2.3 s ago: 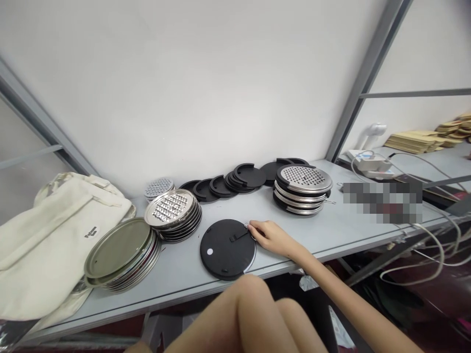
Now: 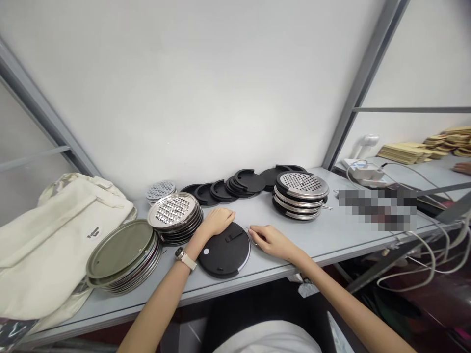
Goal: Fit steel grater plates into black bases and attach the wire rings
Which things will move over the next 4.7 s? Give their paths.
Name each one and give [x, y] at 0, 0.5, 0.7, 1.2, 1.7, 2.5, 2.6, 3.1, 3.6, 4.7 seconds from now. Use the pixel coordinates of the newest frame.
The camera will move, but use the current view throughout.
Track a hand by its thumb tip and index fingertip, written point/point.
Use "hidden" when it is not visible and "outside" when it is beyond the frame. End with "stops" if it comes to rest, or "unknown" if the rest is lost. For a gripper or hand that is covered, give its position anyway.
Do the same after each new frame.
metal wire ring with hook: [249, 232] [240, 229] stops
right hand: [250, 232]/[258, 244] [244, 228]/[252, 239] [244, 227]/[252, 237] [244, 229]/[249, 241] stops

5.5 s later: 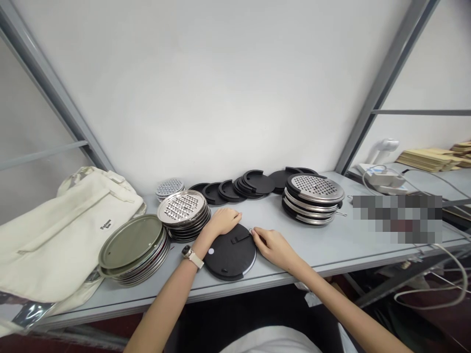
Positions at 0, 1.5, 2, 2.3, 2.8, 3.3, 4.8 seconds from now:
right hand: [253, 232]/[257, 244] [252, 229]/[255, 240] [253, 230]/[256, 241] [253, 231]/[255, 241] [252, 230]/[253, 239] [252, 230]/[252, 238] [252, 231]/[255, 233]

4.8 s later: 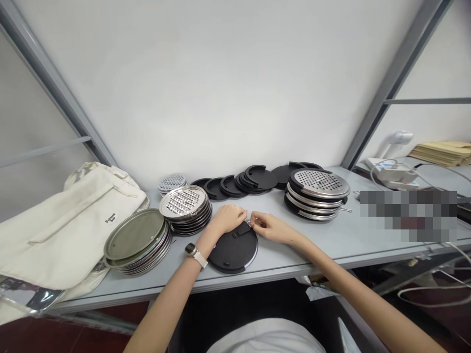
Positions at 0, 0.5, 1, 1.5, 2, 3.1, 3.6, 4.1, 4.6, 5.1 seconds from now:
left hand: [246, 212]/[241, 220] [247, 212]/[241, 220] [245, 210]/[242, 218] [245, 210]/[242, 219] [244, 211]/[242, 219] [244, 211]/[241, 218] [242, 226]/[237, 227] [244, 230]/[241, 227] [242, 225]/[238, 223] [242, 226]/[238, 224]
right hand: [253, 227]/[256, 229] [251, 222]/[259, 228] [248, 215]/[256, 225] [248, 215]/[257, 224] [248, 217]/[258, 224] [248, 218]/[256, 225] [248, 217]/[255, 226] [244, 216]/[250, 221] [247, 214]/[251, 219] [246, 209]/[251, 220]

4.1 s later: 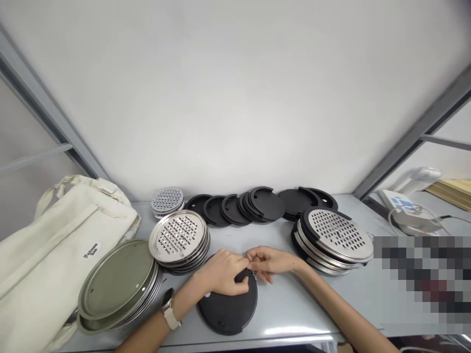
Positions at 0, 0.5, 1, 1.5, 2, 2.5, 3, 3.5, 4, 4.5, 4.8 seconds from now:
metal wire ring with hook: [252, 271] [253, 268] [253, 265] [255, 270] [254, 268] [255, 269] [254, 269] [254, 268] [248, 271] [256, 258] [257, 257]
round black base with grater plate: [228, 297] [228, 293] [228, 292] [228, 292] [227, 292] [228, 292] [227, 293] [227, 294] [226, 289] [229, 285] [229, 286]
left hand: [245, 279]/[242, 274] [243, 272]/[240, 269] [243, 272]/[240, 270] [243, 272]/[238, 269] [243, 273]/[239, 270] [243, 272]/[239, 270] [244, 273]/[239, 271] [244, 274]/[240, 271] [243, 270]/[237, 268] [242, 265]/[236, 264] [242, 265]/[238, 265]
right hand: [248, 267]/[254, 269] [251, 263]/[254, 264] [251, 256]/[255, 267] [249, 257]/[257, 271] [249, 258]/[257, 271] [247, 258]/[258, 270] [248, 260]/[258, 272] [247, 261]/[257, 271] [250, 267]/[260, 279] [253, 250]/[257, 259] [254, 248]/[254, 254]

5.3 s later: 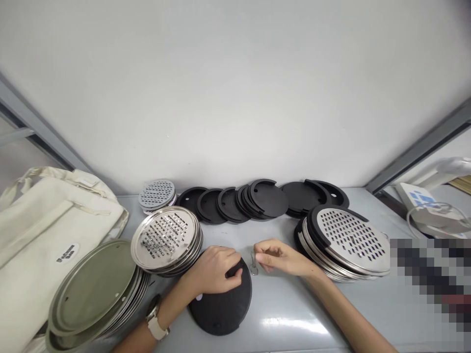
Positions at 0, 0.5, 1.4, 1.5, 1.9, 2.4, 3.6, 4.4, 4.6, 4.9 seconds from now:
left hand: [237, 270]/[232, 271] [236, 270]/[232, 270] [237, 269]/[232, 270] [237, 269]/[233, 268] [239, 269]/[244, 253] [240, 260]/[242, 261] [237, 257]/[240, 261] [242, 269]/[245, 262] stops
right hand: [255, 258]/[268, 266] [256, 256]/[264, 257] [243, 259]/[254, 265] [243, 258]/[253, 265] [241, 257]/[253, 264] [243, 259]/[252, 264] [245, 260]/[252, 266] stops

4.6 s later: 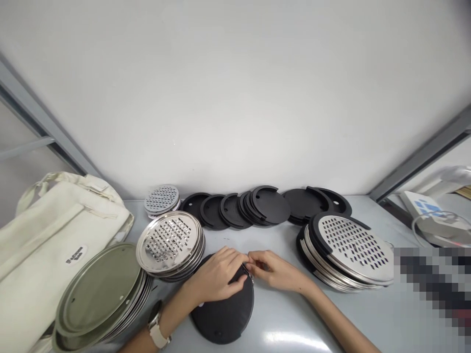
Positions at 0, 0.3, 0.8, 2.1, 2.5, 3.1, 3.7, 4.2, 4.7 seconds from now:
round black base with grater plate: [222, 300] [223, 299] [222, 299] [223, 289] [214, 271] [221, 303] stops
right hand: [248, 264]/[257, 275] [248, 266]/[256, 275] [249, 267]/[255, 276] [246, 266]/[254, 272] [246, 269]/[255, 272] [246, 270]/[256, 276] [247, 272]/[255, 278] [248, 277]/[254, 279] [248, 278]/[255, 289]

